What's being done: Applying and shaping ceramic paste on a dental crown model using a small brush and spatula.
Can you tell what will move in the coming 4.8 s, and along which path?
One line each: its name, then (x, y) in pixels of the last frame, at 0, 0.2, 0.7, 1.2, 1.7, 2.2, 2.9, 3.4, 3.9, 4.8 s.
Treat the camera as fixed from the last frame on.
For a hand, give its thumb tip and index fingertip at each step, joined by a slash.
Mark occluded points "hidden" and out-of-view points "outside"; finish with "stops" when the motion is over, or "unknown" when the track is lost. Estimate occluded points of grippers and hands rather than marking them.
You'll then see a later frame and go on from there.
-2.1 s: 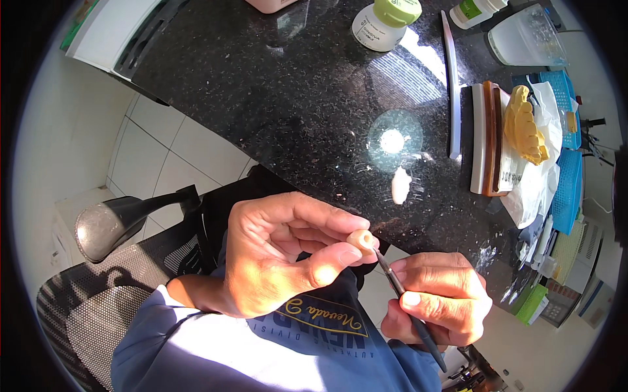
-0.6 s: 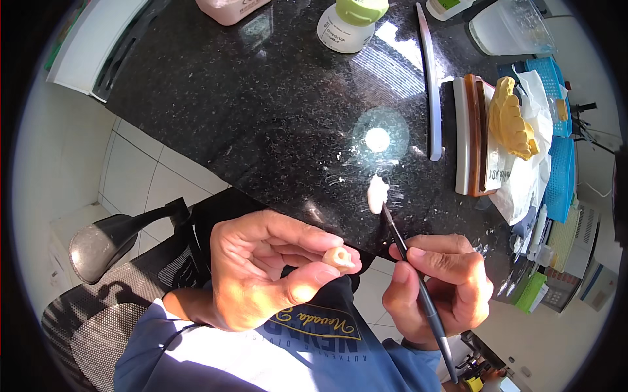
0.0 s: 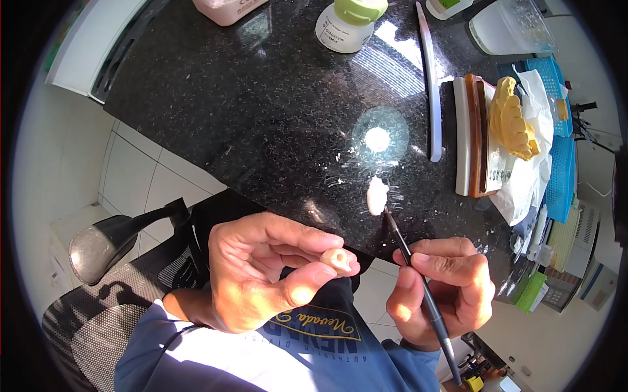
thin black brush: (425, 294) (424, 296) (403, 322) (402, 320) (401, 316) (403, 321) (426, 302) (423, 297) (423, 297) (398, 317)
left hand: (329, 274)/(330, 244) (327, 258)/(325, 242) (328, 259)/(333, 239) (331, 260)/(333, 242) (334, 266)/(337, 236) (331, 261)/(339, 238) (335, 269)/(331, 244) (321, 268)/(319, 241) (318, 267)/(316, 241) (325, 261)/(317, 236)
right hand: (395, 268)/(420, 260) (392, 274)/(420, 265) (377, 314)/(401, 301) (375, 312)/(395, 299) (378, 313)/(396, 298) (373, 318)/(393, 303) (393, 290)/(428, 277) (390, 263)/(421, 260) (391, 266)/(418, 262) (365, 310)/(387, 308)

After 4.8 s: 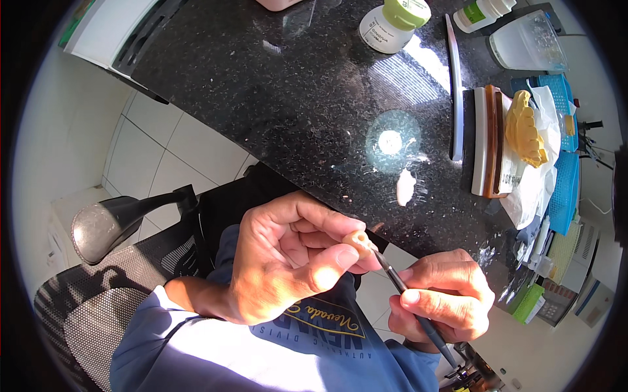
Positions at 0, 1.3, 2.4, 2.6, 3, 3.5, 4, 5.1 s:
small ceramic dental crown: (357, 243) (353, 245) (349, 241) (351, 238) (353, 239) (351, 239) (353, 240) (341, 240)
thin black brush: (415, 307) (442, 293) (436, 291) (435, 301) (412, 310) (407, 306) (411, 308) (439, 289)
left hand: (350, 248)/(342, 224) (344, 256)/(343, 229) (339, 251)/(338, 227) (342, 245)/(340, 223) (343, 239)/(337, 218) (339, 241)/(334, 219) (344, 251)/(338, 219) (329, 248)/(337, 219)
right hand: (381, 301)/(407, 296) (414, 264)/(443, 257) (404, 260)/(434, 254) (397, 286)/(432, 277) (385, 308)/(414, 293) (379, 308)/(406, 292) (383, 309)/(409, 292) (412, 258)/(438, 257)

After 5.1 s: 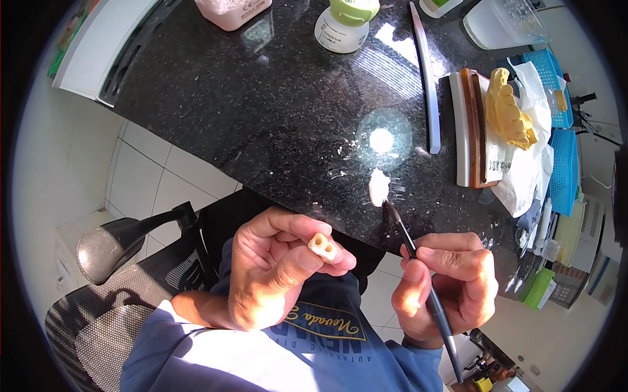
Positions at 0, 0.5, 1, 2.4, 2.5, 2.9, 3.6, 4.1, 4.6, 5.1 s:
thin black brush: (429, 290) (424, 290) (386, 312) (386, 313) (387, 312) (433, 292) (428, 288) (417, 304) (387, 311) (388, 314)
right hand: (397, 260)/(426, 257) (395, 263)/(422, 258) (361, 310)/(383, 300) (356, 312)/(380, 303) (355, 313)/(379, 302) (400, 275)/(435, 263) (395, 261)/(423, 250) (384, 299)/(417, 282) (351, 313)/(376, 300) (362, 306)/(381, 303)

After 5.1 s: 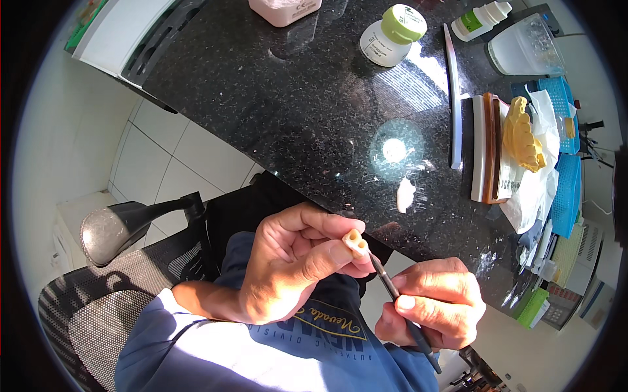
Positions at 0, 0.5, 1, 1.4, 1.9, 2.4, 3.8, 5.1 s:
small ceramic dental crown: (355, 243) (358, 241) (336, 269) (460, 170) (572, 120) (560, 106) (552, 115) (556, 186)
thin black brush: (403, 311) (410, 310) (599, 265) (567, 173) (573, 188) stops
large white tissue: (533, 179) (533, 179) (533, 179) (533, 179) (533, 179) (533, 179) (533, 179) (560, 170)
thin white applicator stick: hidden hidden (544, 62) (544, 62) (544, 62) (561, 68) (521, 179) (575, 85)
left hand: (337, 249)/(352, 225) (343, 251)/(355, 225) (343, 276)/(322, 248) (456, 178)/(448, 153) (582, 132)/(559, 93) (567, 112)/(552, 96) (564, 124)/(542, 101) (548, 189)/(555, 163)
right hand: (375, 305)/(400, 299) (381, 309)/(413, 306) (570, 238)/(575, 224) (541, 189)/(554, 163) (575, 153)/(579, 147) (574, 86)/(574, 81) (521, 212)/(543, 207) (509, 220)/(533, 197)

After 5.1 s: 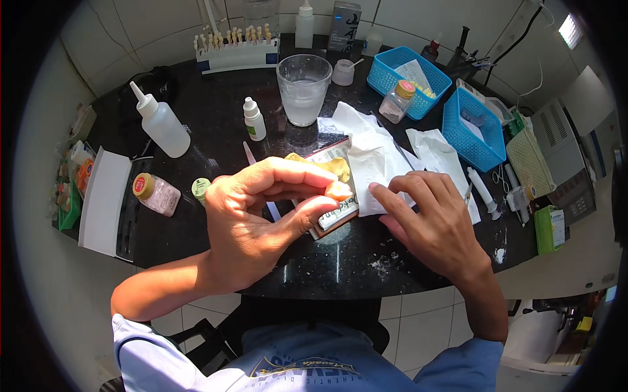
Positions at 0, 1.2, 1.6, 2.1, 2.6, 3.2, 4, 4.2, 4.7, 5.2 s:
small ceramic dental crown: (339, 191) (386, 217) (386, 222) (379, 213) (360, 218) (394, 224) (363, 157) (369, 157) (357, 168) (357, 173)
large white tissue: (374, 157) (365, 169) (365, 169) (364, 170) (349, 130) stops
left hand: (326, 203)/(321, 180) (378, 223)/(374, 214) (377, 230)/(374, 222) (378, 213)/(368, 208) (356, 234)/(352, 206) (383, 249)/(373, 218) (327, 200)/(316, 138) (318, 184)/(311, 121) (322, 177)/(319, 147) (324, 174)/(321, 152)
right hand: (392, 219)/(384, 191) (418, 218)/(397, 212) (414, 221)/(396, 215) (417, 219)/(395, 210) (455, 174)/(462, 142) (395, 231)/(391, 216) (366, 158)/(364, 152) (373, 158)/(372, 152) (366, 168)/(362, 159) (362, 173)/(360, 166)

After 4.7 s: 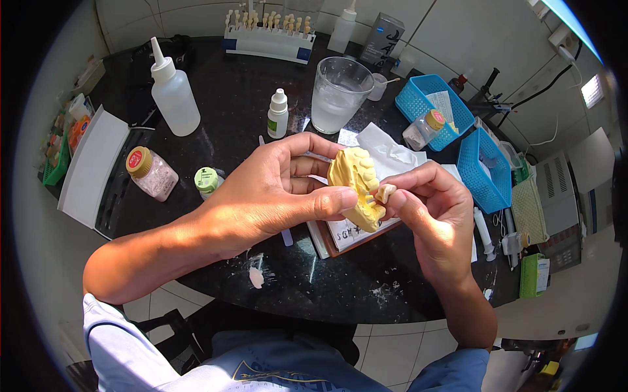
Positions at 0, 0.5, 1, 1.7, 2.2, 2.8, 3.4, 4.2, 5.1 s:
small ceramic dental crown: (387, 193) (385, 198) (384, 201) (380, 200) (375, 199) (335, 118) (327, 118) (291, 172) (300, 216)
thin black brush: hidden hidden hidden hidden hidden hidden hidden (441, 178) (424, 246)
yellow dental arch model: (356, 186) (358, 188) (361, 189) (359, 185) (354, 181) (324, 119) (306, 119) (268, 173) (268, 218)
left hand: (357, 198)/(348, 162) (358, 195)/(348, 166) (361, 195)/(351, 168) (358, 201)/(351, 158) (355, 206)/(350, 148) (316, 122)/(311, 87) (292, 132)/(283, 82) (236, 200)/(257, 136) (273, 254)/(262, 198)
right hand: (397, 196)/(393, 185) (391, 200)/(389, 191) (392, 202)/(390, 193) (388, 205)/(390, 197) (388, 203)/(387, 191) (468, 173)/(464, 165) (442, 193)/(443, 186) (452, 207)/(441, 201) (461, 304)/(463, 253)

